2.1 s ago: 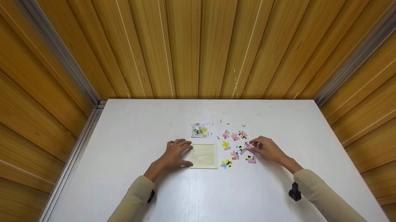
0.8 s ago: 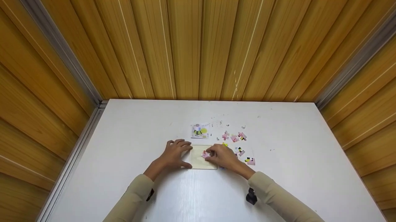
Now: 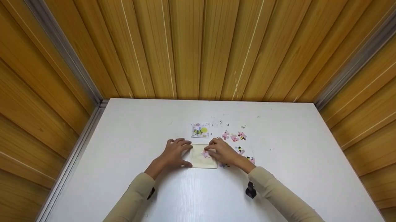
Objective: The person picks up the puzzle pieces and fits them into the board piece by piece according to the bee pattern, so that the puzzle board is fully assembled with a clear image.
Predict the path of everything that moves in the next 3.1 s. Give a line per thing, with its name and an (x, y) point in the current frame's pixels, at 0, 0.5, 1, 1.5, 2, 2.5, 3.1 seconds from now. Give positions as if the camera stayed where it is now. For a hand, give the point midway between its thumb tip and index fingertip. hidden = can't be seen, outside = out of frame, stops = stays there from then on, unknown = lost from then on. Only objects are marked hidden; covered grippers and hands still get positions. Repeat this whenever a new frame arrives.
pink corner puzzle piece with red spot: (205, 154) (205, 153) (204, 153) (200, 150) (196, 149) stops
right hand: (209, 154) (209, 156) (209, 155) (203, 153) (200, 151) stops

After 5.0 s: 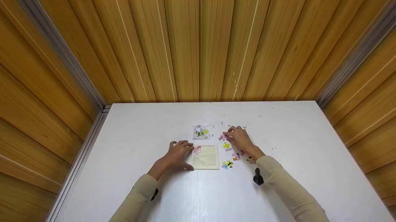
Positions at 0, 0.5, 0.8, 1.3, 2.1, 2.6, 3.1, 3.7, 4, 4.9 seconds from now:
pink edge puzzle piece: (223, 138) (222, 138) (223, 138) (223, 138) (214, 144) (206, 148) stops
right hand: (228, 137) (228, 139) (228, 139) (229, 139) (219, 146) (211, 149) (208, 150) (205, 150) (204, 151) (210, 151)

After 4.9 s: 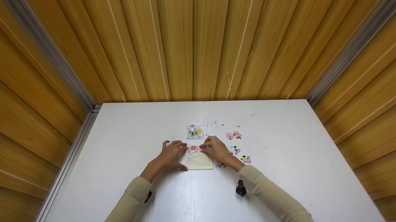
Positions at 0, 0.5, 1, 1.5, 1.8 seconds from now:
right hand: (204, 151) (204, 151) (214, 143) (232, 137) (231, 137)

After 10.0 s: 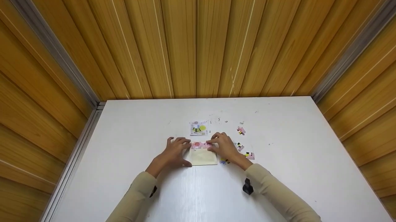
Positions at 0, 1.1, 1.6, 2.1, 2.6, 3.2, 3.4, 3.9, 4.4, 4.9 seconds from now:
right hand: (210, 147) (246, 142) (243, 147) (244, 143) (243, 145) (242, 146) (242, 146) (242, 150) (241, 147) (240, 146)

